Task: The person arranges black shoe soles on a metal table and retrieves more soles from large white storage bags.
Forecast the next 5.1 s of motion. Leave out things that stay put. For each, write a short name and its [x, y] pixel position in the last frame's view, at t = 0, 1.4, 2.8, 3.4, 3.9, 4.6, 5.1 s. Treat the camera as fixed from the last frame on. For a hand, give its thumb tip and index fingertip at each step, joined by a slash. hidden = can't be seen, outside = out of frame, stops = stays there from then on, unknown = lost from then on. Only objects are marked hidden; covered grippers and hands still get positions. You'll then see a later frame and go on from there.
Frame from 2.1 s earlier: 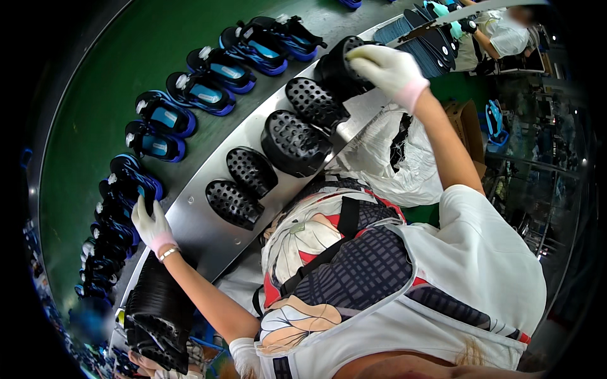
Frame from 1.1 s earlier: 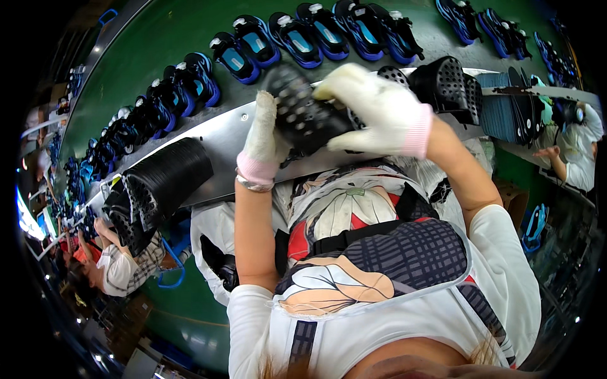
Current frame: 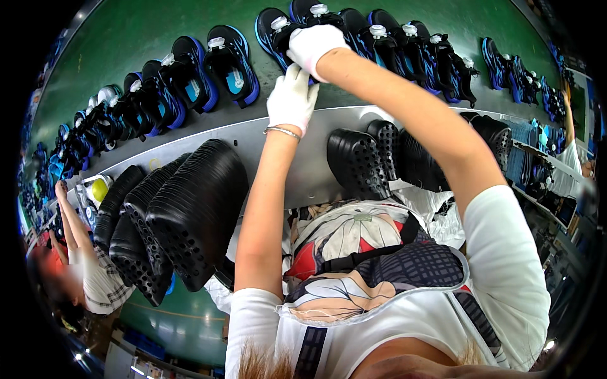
black perforated shoe insert: [499, 142] [498, 149] [336, 121] [310, 57] hidden hidden hidden
black and blue sneaker: [278, 38] [234, 61] stops
black and blue sneaker: [313, 14] [313, 14] [313, 14] [313, 14] [274, 30] [267, 32] [259, 27]
left hand: [315, 89]/[306, 72] [268, 115]/[254, 95] [351, 133]/[354, 109] [307, 75]/[288, 59] [300, 65]/[294, 60] [298, 64]/[293, 65] [293, 66]/[282, 62]
right hand: [306, 56]/[305, 50] [516, 158]/[515, 153] [395, 172]/[395, 138] [323, 71]/[341, 71] [290, 43]/[301, 40] [283, 48]/[279, 41] [264, 42]/[271, 39]

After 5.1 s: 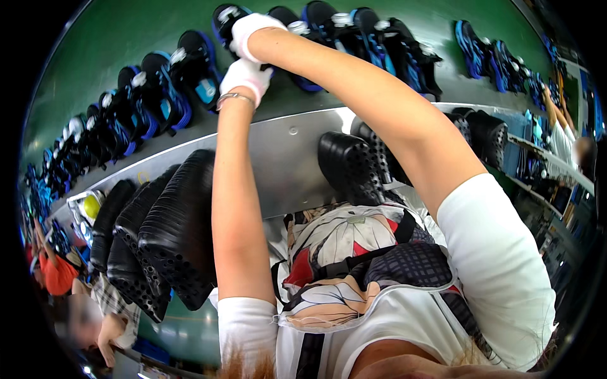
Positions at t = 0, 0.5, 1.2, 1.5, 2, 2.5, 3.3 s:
black perforated shoe insert: hidden hidden [486, 127] [485, 128] [469, 147] [323, 125] hidden
black and blue sneaker: [232, 30] [210, 62] stops
black and blue sneaker: [292, 38] [292, 38] [292, 38] [292, 38] [292, 38] [292, 38] [256, 41]
left hand: [270, 70]/[258, 65] [299, 84]/[286, 69] [309, 112]/[297, 90] [318, 121]/[306, 100] [435, 121]/[419, 101] [278, 86]/[302, 93] [300, 81]/[286, 70]
right hand: [236, 48]/[244, 43] [487, 127]/[483, 114] [485, 150]/[494, 129] [484, 150]/[492, 131] [473, 181]/[487, 152] [346, 158]/[359, 134] [283, 55]/[281, 47]

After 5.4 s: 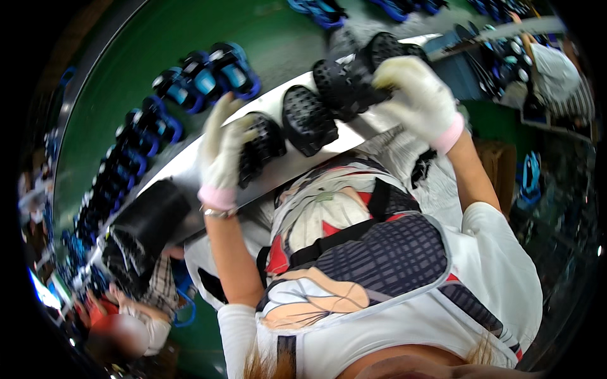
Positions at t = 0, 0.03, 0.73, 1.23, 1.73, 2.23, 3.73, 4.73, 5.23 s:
black perforated shoe insert: [358, 59] [323, 77] [180, 133] [180, 98] hidden hidden hidden hidden hidden
black perforated shoe insert: hidden hidden hidden hidden hidden hidden [323, 63] [181, 106] hidden
black and blue sneaker: [178, 91] [178, 91] [178, 91] [178, 91] [172, 87] [168, 90] hidden [143, 123] [143, 123]
black and blue sneaker: [204, 76] [204, 76] [204, 76] [204, 76] [204, 76] [204, 76] [204, 76] [204, 76] [175, 89]
left hand: [235, 123]/[230, 100] [231, 123]/[235, 98] [174, 133]/[177, 124] [199, 115]/[186, 104] [203, 101]/[202, 103] [198, 106]/[193, 107] [212, 124]/[219, 106] [189, 120]/[184, 111] [203, 105]/[200, 104]
right hand: [383, 102]/[380, 79] [365, 113]/[358, 90] [198, 148]/[209, 127] [183, 97]/[203, 84] [178, 98]/[186, 92] [179, 103]/[179, 97] [359, 111]/[351, 71] [185, 110]/[205, 96] [179, 101]/[188, 94]

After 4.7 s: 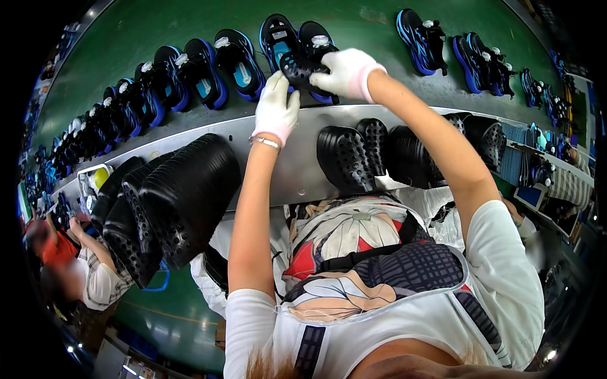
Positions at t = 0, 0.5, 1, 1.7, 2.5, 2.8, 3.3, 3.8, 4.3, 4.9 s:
black perforated shoe insert: hidden hidden hidden hidden [499, 150] [499, 150] [492, 152] [418, 166] [309, 136] [294, 78]
black and blue sneaker: [280, 43] [274, 43] [271, 47] [276, 52] [244, 67] [236, 67] stops
black and blue sneaker: [320, 49] [320, 49] [320, 49] [320, 49] [320, 49] [320, 49] [320, 49] [320, 49] [320, 49] [270, 56]
left hand: [294, 90]/[290, 76] [305, 80]/[297, 76] [303, 80]/[295, 84] [290, 74]/[273, 64] [244, 68]/[227, 74] [257, 77]/[235, 65] [329, 133]/[319, 119] [423, 155]/[420, 135] [307, 135]/[302, 122] [302, 96]/[297, 86]
right hand: [314, 80]/[333, 77] [285, 61]/[295, 58] [282, 60]/[287, 57] [408, 105]/[405, 93] [491, 164]/[489, 152] [499, 173]/[500, 164] [493, 174]/[497, 163] [457, 188]/[459, 179] [334, 162]/[345, 140] [304, 76]/[326, 74]

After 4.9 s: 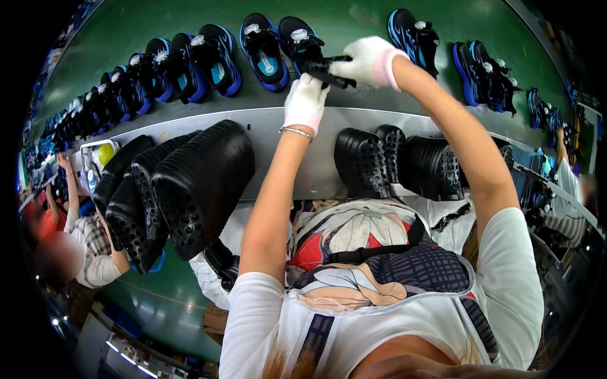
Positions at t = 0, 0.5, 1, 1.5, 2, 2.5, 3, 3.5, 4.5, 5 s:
black perforated shoe insert: [493, 153] [493, 153] [493, 153] [493, 153] [493, 153] [493, 153] [491, 150] [493, 152] [420, 102] hidden
black and blue sneaker: [302, 45] [297, 48] [294, 40] [289, 54] stops
black and blue sneaker: [414, 40] [414, 40] [414, 40] [399, 39] [410, 56] [394, 49] [394, 49] [394, 49] [394, 49] [394, 43]
black and blue sneaker: [468, 74] [468, 74] [468, 74] [455, 66] [443, 65] [426, 55] stops
left hand: [327, 89]/[323, 79] [331, 86]/[323, 85] [319, 91]/[311, 77] [407, 70]/[409, 53] [420, 82]/[426, 76] [426, 59]/[418, 39] [424, 104]/[416, 88] [424, 113]/[418, 101] [428, 68]/[419, 72] [408, 94]/[412, 80]
right hand: [334, 71]/[354, 72] [306, 63]/[312, 61] [310, 61]/[313, 58] [475, 101]/[473, 93] [464, 105]/[462, 97] [512, 183]/[514, 176] [492, 178]/[501, 163] [494, 180]/[504, 164] [444, 122]/[449, 118] [412, 64]/[417, 64]

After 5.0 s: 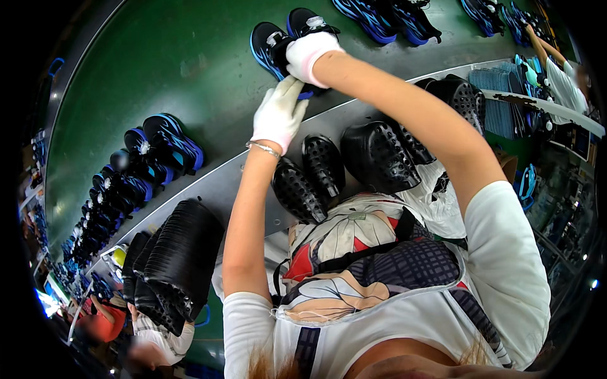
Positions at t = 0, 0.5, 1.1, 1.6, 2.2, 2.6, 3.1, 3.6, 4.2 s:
black perforated shoe insert: [477, 107] [477, 107] [477, 107] [461, 104] [438, 115] [323, 127] [292, 92] [287, 57] hidden
black and blue sneaker: [273, 52] [270, 55] [265, 58] [249, 73] stops
black and blue sneaker: [310, 26] [310, 26] [310, 26] [310, 26] [310, 26] [310, 26] [310, 26] [279, 48] [274, 51]
left hand: [303, 102]/[300, 84] [302, 98]/[299, 86] [288, 91]/[284, 79] [302, 107]/[296, 85] [396, 134]/[381, 106] [335, 132]/[324, 106] [296, 92]/[303, 89] [303, 85]/[300, 78] [306, 91]/[300, 87]
right hand: [294, 66]/[303, 59] [295, 71]/[291, 66] [329, 95]/[328, 86] [468, 131]/[468, 119] [462, 156]/[466, 143] [362, 165]/[366, 140] [313, 107]/[327, 97] [292, 59]/[310, 58] [280, 64]/[284, 61]

